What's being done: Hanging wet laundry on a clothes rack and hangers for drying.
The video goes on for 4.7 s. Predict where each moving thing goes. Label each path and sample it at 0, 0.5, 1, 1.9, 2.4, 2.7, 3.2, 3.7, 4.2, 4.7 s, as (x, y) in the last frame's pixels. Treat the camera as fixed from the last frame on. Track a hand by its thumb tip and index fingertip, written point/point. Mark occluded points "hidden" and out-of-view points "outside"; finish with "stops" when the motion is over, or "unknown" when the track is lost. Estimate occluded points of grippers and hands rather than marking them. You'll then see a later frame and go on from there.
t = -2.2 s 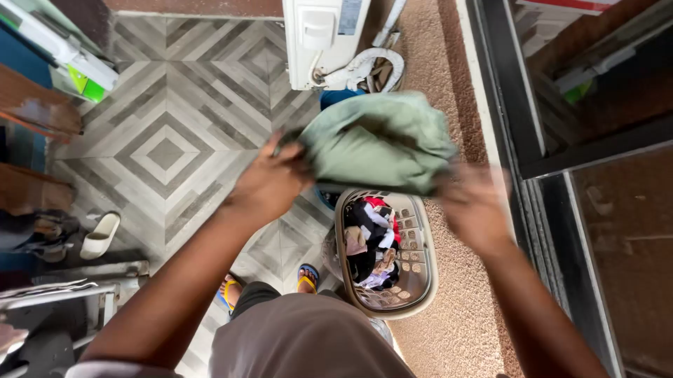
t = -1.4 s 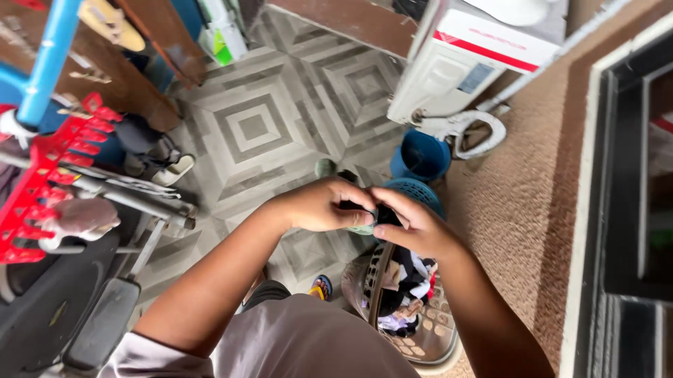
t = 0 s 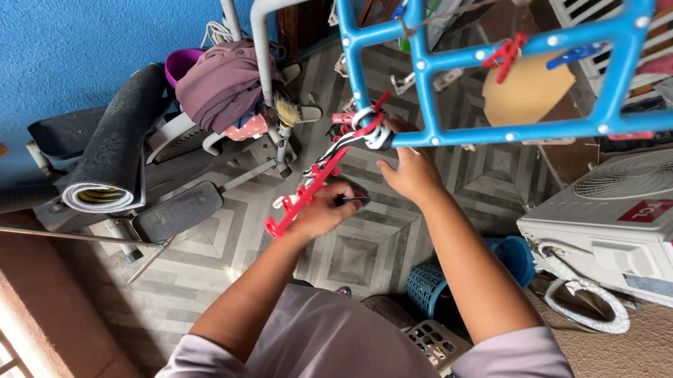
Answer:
green underwear: (343, 200) (273, 192) (349, 227) (363, 228) (313, 148) stops
red clip hanger: (321, 173) (299, 160) (303, 166) (309, 155) (294, 152) (267, 154) (267, 154) hidden hidden hidden
left hand: (359, 205)/(349, 207) (327, 184)/(322, 183) (357, 211)/(355, 209) (368, 220)/(369, 219) (353, 199)/(355, 195) (346, 207)/(345, 198) (451, 305)/(460, 296) outside/(481, 377) outside/(474, 374) outside
right hand: (379, 162)/(389, 120) (372, 163)/(377, 146) (383, 210)/(384, 184) (391, 213)/(397, 209) (393, 215)/(404, 183) (430, 252)/(440, 237) outside outside outside outside

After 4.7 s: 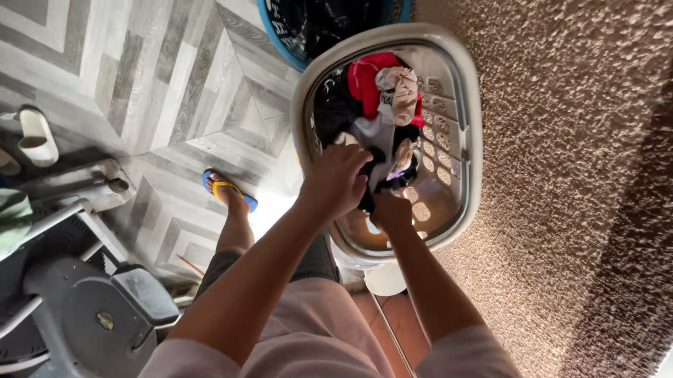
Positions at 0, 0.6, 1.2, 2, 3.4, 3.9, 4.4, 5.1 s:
dark T-shirt with white print: hidden (341, 98) (341, 98) (375, 186) (383, 221) (366, 210) (374, 210) (357, 208)
red garment: (368, 82) (368, 82) (393, 117) (401, 261) (393, 242) stops
lavender garment: (383, 193) (383, 193) (383, 193) (383, 193) (383, 193) (383, 193) (357, 154) (379, 125)
left hand: (363, 181)/(369, 158) (360, 152)/(355, 148) (372, 158)/(368, 137) (378, 241)/(379, 233) (370, 264)/(373, 264) (365, 261)/(369, 260) (364, 268)/(372, 267) (363, 255)/(365, 257)
right hand: (371, 210)/(375, 194) (381, 168)/(390, 153) (365, 151)/(369, 144) (362, 138)/(386, 91) (380, 190)/(382, 187) (352, 197)/(351, 175) (408, 140)/(404, 140) (347, 171)/(340, 156)

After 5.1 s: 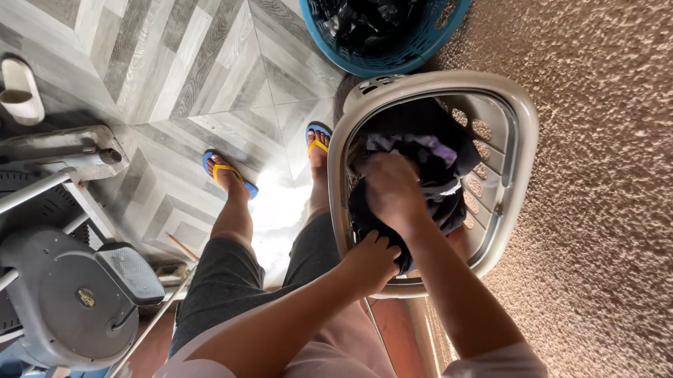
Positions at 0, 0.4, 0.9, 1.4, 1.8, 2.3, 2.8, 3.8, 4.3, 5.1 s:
gray underwear with lettered waistband: hidden hidden (407, 173) (500, 351) outside outside outside outside outside (12, 377)
left hand: (385, 276)/(385, 277) (377, 280)/(382, 278) (376, 255)/(393, 240) outside unknown
right hand: (380, 185)/(375, 168) (360, 151)/(358, 138) (432, 197)/(436, 184) outside unknown

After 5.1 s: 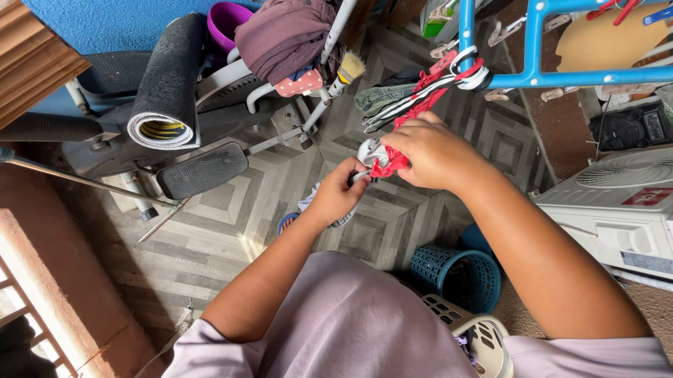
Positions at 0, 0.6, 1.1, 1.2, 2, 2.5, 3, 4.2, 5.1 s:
red clip hanger: (410, 118) (392, 131) (389, 126) (395, 129) (437, 120) stops
gray underwear with lettered waistband: (331, 205) (338, 152) (346, 186) (347, 186) (368, 165) stops
dark T-shirt with white print: (446, 360) (446, 360) (446, 360) (446, 360) (446, 360) (446, 360) (454, 361) outside outside
left hand: (368, 180)/(363, 176) (366, 168)/(366, 161) (358, 161)/(357, 153) (352, 162)/(351, 149) (472, 276)/(475, 270) (499, 348)/(503, 343) (502, 360)/(504, 355) outside outside
right hand: (401, 171)/(385, 141) (385, 154)/(374, 140) (380, 157)/(367, 125) (391, 156)/(380, 108) (502, 367)/(508, 363) (430, 375)/(429, 373) (432, 376)/(430, 376) outside outside

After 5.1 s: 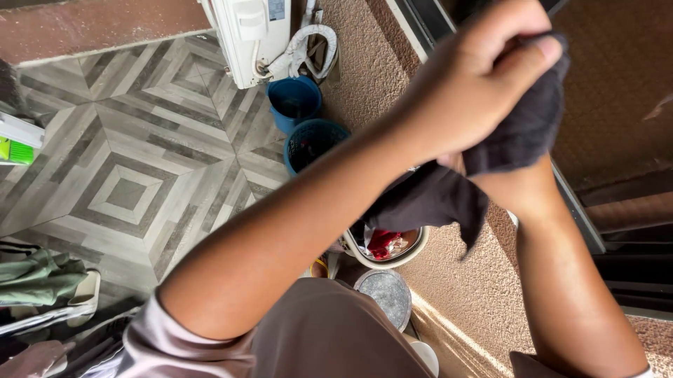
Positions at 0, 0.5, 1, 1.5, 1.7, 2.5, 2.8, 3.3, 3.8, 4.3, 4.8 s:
dark T-shirt with white print: (473, 158) (465, 76) (372, 100) (218, 201) (215, 207) (127, 302) (139, 351) outside outside outside outside
left hand: (547, 49)/(539, 34) (364, 191)/(330, 159) (231, 176)/(231, 187) (99, 162)/(139, 153) (127, 176)/(168, 161) outside outside outside outside outside outside

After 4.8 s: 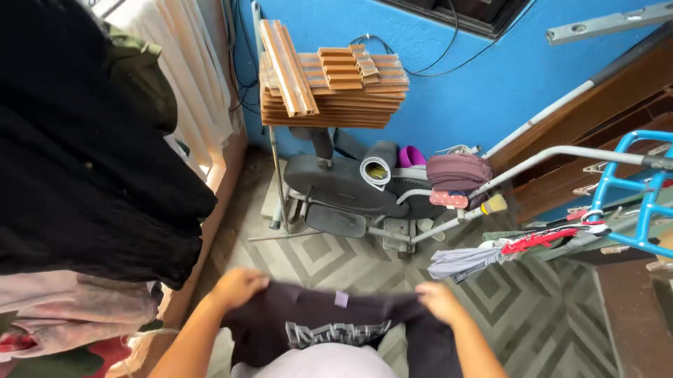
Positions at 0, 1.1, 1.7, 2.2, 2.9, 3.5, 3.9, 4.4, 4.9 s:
dark T-shirt with white print: (336, 331) (339, 220) (241, 307) outside outside outside hidden hidden outside
left hand: (266, 282)/(264, 282) (244, 209)/(251, 216) (163, 346)/(175, 343) outside outside unknown
right hand: (418, 309)/(418, 306) (417, 169)/(414, 168) (308, 211)/(304, 207) outside outside unknown

